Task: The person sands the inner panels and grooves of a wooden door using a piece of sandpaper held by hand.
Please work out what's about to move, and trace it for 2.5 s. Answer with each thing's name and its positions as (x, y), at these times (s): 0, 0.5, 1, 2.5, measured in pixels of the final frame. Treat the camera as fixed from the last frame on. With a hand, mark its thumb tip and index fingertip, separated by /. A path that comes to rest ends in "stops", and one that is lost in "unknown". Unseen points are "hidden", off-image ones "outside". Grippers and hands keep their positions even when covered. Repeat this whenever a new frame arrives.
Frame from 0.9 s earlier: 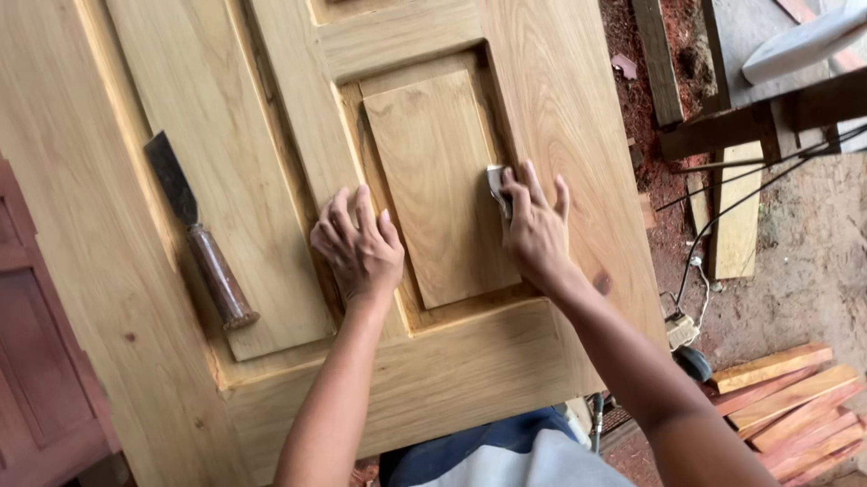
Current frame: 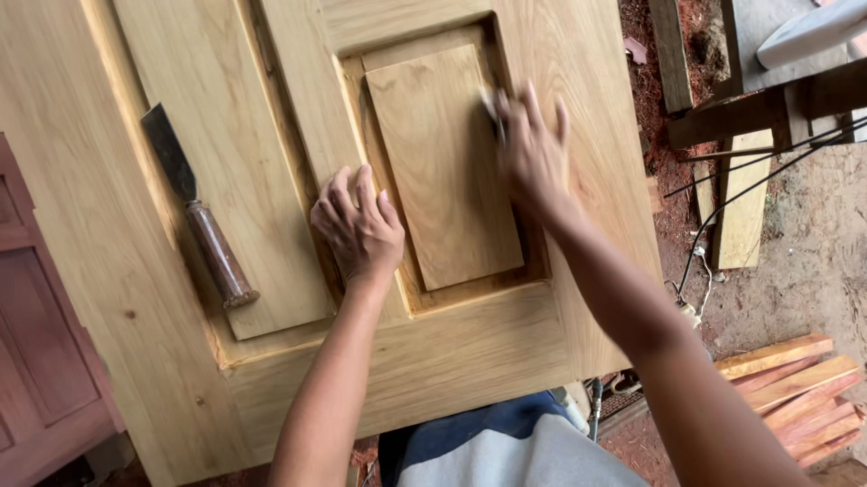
small folded piece of sandpaper: (492, 111) (474, 37) (494, 124) (548, 171)
left hand: (380, 194)/(365, 170) (379, 192)/(366, 168) (378, 193)/(366, 171) (550, 201)/(540, 155)
right hand: (517, 147)/(503, 108) (504, 87)/(490, 47) (507, 139)/(512, 110) (647, 240)/(669, 223)

